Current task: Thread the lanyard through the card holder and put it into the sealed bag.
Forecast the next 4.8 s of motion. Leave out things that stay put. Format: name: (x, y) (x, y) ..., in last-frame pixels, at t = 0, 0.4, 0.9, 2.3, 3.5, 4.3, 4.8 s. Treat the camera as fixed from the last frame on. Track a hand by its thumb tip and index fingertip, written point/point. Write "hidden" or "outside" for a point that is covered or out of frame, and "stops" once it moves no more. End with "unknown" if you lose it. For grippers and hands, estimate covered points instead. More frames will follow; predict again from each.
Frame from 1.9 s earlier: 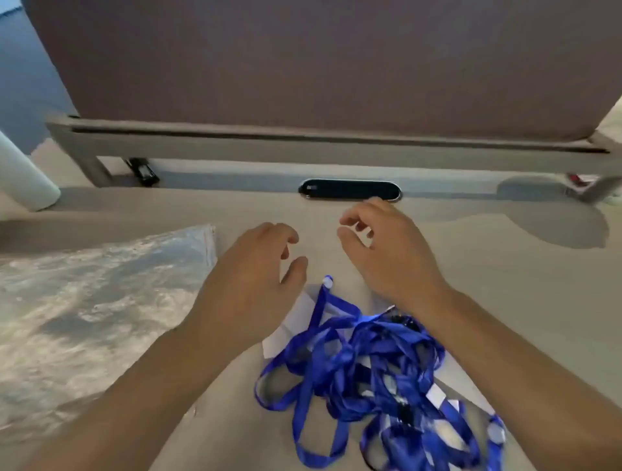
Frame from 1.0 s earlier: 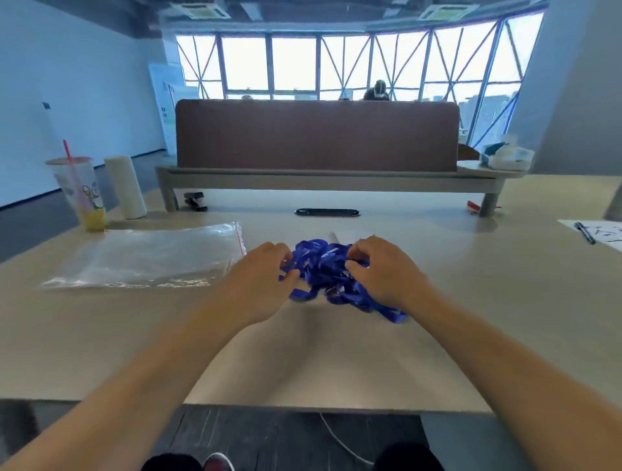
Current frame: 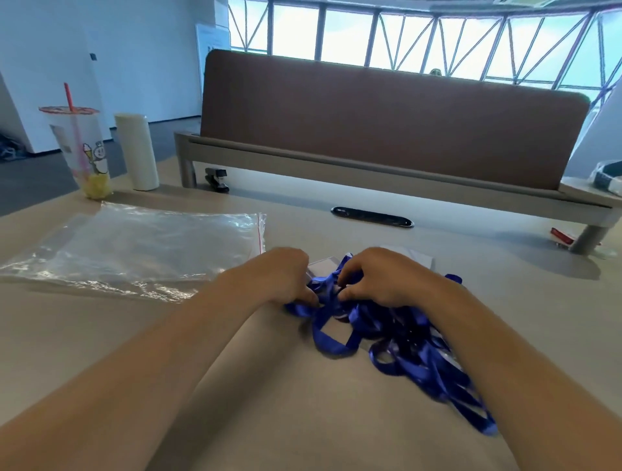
blue lanyard: (328, 289) (329, 287) (330, 288) (316, 267) (310, 256) (381, 129) (388, 215)
clear card holder: (319, 269) (315, 265) (311, 260) (288, 235) (292, 233) (322, 122) (319, 233)
left hand: (322, 303)/(298, 283) (321, 303)/(307, 259) (323, 261)/(303, 241) (273, 230)/(283, 205) (291, 199)/(294, 210) (304, 64)/(301, 98) (311, 190)/(319, 207)
right hand: (336, 294)/(336, 286) (328, 288)/(321, 270) (350, 273)/(339, 269) (332, 234)/(333, 241) (324, 205)/(326, 235) (385, 123)/(382, 132) (379, 171)/(376, 175)

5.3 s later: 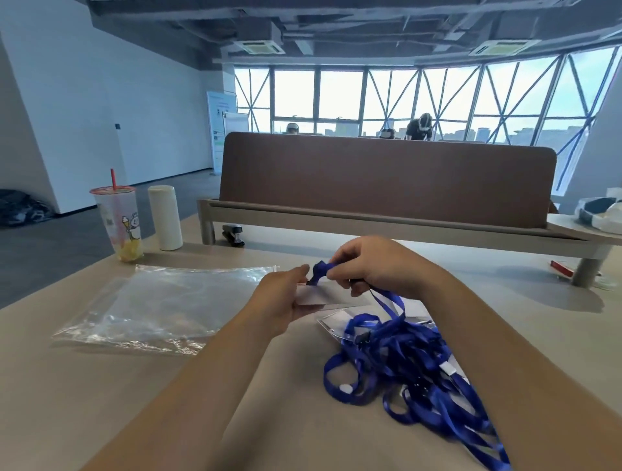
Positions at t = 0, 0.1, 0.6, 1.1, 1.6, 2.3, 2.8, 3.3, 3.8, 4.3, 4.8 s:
blue lanyard: (355, 280) (336, 285) (303, 302) (298, 302) (297, 299) (326, 314) (313, 283) (287, 278) (295, 293) (311, 324) (303, 302)
clear card holder: (313, 295) (310, 294) (298, 286) (296, 285) (287, 276) (329, 328) (312, 297) (289, 268) (297, 288) (316, 331) (304, 309)
left hand: (311, 269)/(312, 276) (305, 270)/(307, 275) (290, 269)/(286, 275) (281, 259)/(272, 275) (274, 264)/(272, 266) (326, 288)/(333, 289) (306, 260)/(306, 265) (261, 250)/(262, 248) (293, 264)/(292, 260) (316, 292)/(320, 289) (302, 273)/(303, 274)
right hand: (329, 270)/(328, 276) (319, 272)/(324, 290) (314, 308)/(311, 315) (311, 319)/(305, 322) (315, 321)/(310, 322) (349, 295)/(345, 297) (326, 263)/(323, 257) (303, 287)/(297, 296) (341, 309)/(333, 308) (333, 291)/(328, 282) (322, 274)/(307, 279)

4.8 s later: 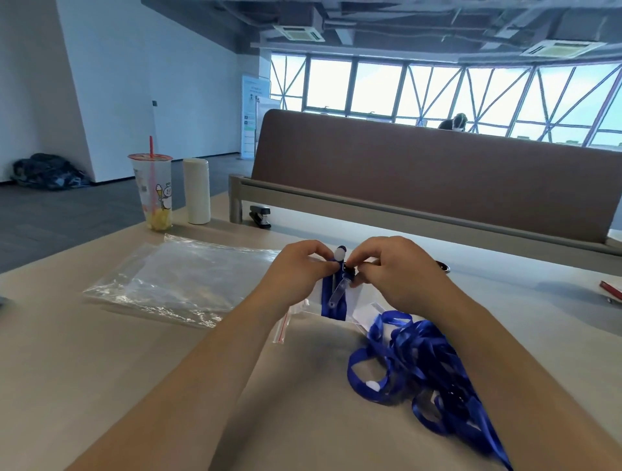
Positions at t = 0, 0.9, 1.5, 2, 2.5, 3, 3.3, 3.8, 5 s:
blue lanyard: (335, 289) (345, 289) (347, 295) (355, 296) (364, 275) (352, 296) (354, 289) (333, 294) (336, 338)
clear card holder: (335, 296) (347, 291) (346, 297) (358, 300) (359, 274) (349, 295) (355, 292) (339, 297) (336, 345)
clear zip bag: (190, 281) (190, 281) (218, 284) (223, 288) (230, 282) (227, 285) (229, 285) (229, 286) (277, 318)
left hand: (336, 259)/(337, 260) (338, 255)/(336, 252) (290, 300)/(289, 298) (326, 313)/(301, 300) (327, 286)/(321, 282) (325, 267)/(328, 272) (335, 271)/(335, 277) (331, 259)/(334, 267) (289, 316)/(295, 321)
right hand: (359, 261)/(343, 266) (354, 270)/(348, 261) (354, 275)/(351, 271) (356, 275)/(362, 265) (368, 253)/(372, 245) (349, 275)/(357, 266) (352, 267)/(363, 262) (345, 264)/(344, 267) (398, 303)/(386, 304)

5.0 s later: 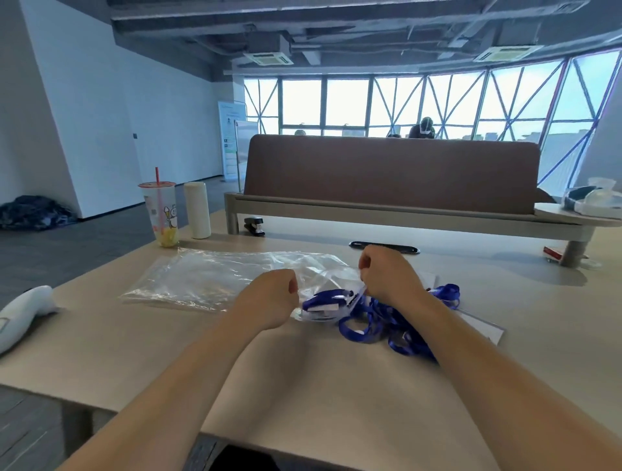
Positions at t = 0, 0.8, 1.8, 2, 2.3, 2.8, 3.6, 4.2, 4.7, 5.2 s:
blue lanyard: (327, 300) (324, 278) (320, 295) (319, 297) (316, 296) (317, 301) (315, 302) (313, 305) (315, 310) (308, 312)
clear card holder: (328, 305) (327, 280) (322, 297) (321, 299) (317, 298) (319, 303) (316, 305) (315, 308) (317, 314) (310, 316)
clear zip bag: (282, 282) (323, 263) (316, 280) (315, 283) (309, 283) (308, 288) (309, 288) (310, 289) (311, 299) (318, 300)
left hand: (290, 287)/(295, 291) (301, 250)/(288, 235) (297, 247)/(299, 250) (300, 250)/(297, 253) (293, 248)/(298, 251) (296, 252)/(298, 253) (299, 250)/(295, 251) (288, 251)/(288, 256) (313, 257)/(312, 260) (327, 257)/(324, 246)
right hand: (370, 269)/(361, 271) (358, 239)/(363, 236) (326, 263)/(331, 250) (328, 261)/(329, 262) (313, 258)/(313, 255) (300, 253)/(299, 251) (315, 257)/(314, 263) (336, 262)/(335, 267) (322, 264)/(323, 265) (339, 260)/(338, 263)

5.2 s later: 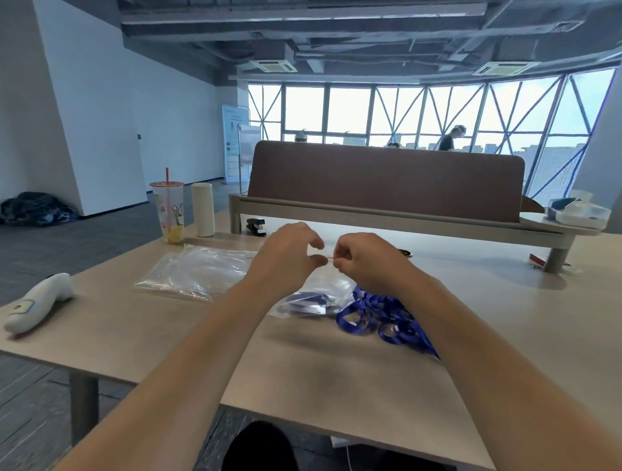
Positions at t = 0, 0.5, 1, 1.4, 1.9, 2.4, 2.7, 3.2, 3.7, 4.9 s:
blue lanyard: (306, 301) (311, 301) (325, 294) (326, 279) (342, 235) (468, 256) (584, 320) outside (581, 391) (592, 370)
clear card holder: (308, 305) (313, 305) (325, 296) (325, 278) (338, 237) (467, 256) (582, 319) outside (583, 414) (604, 388)
clear zip bag: (315, 290) (323, 287) (325, 272) (324, 246) (342, 201) (483, 205) (611, 258) outside (601, 368) (576, 335)
left hand: (325, 252)/(322, 243) (321, 255)/(320, 259) (296, 247)/(294, 248) (275, 220)/(280, 222) (297, 141)/(305, 143) (422, 128)/(424, 131) (524, 151)/(526, 157) (577, 215)/(587, 220) (542, 267)/(546, 274) (500, 275)/(494, 275)
right hand: (335, 255)/(334, 258) (351, 257)/(352, 261) (376, 238)/(373, 243) (380, 212)/(374, 215) (403, 143)/(400, 145) (585, 129)/(578, 130) outside outside outside (548, 269)/(549, 276)

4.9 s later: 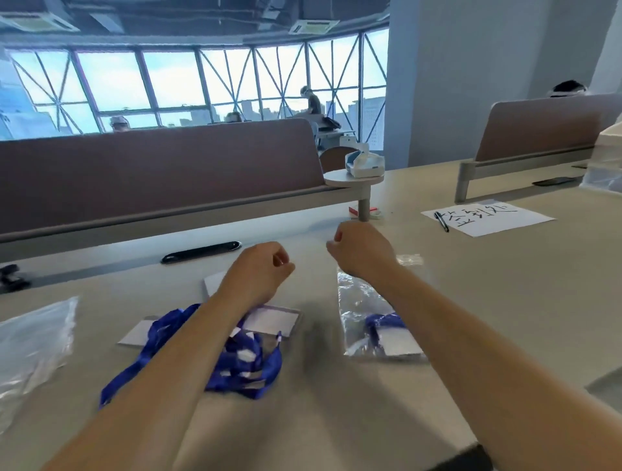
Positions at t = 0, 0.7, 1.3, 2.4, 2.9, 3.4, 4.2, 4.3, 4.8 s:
blue lanyard: hidden (162, 325) (169, 328) (134, 304) (144, 276) (128, 238) (128, 284) (131, 285) (137, 242)
clear card holder: (141, 333) (135, 332) (142, 336) (81, 323) (68, 316) (78, 292) (91, 303) (90, 304) (59, 268)
left hand: (293, 261)/(289, 262) (144, 337)/(152, 311) (158, 342)/(149, 317) (65, 307)/(76, 297) (56, 295)/(53, 283) (62, 267)/(52, 256) (95, 269)/(100, 267) (87, 270)/(95, 271) (40, 237)/(52, 248)
right hand: (333, 238)/(337, 244) (160, 324)/(166, 306) (175, 313)/(170, 311) (145, 288)/(156, 293) (142, 250)/(143, 263) (116, 174)/(111, 186) (103, 267)/(103, 272) (113, 274)/(112, 275) (139, 224)/(133, 229)

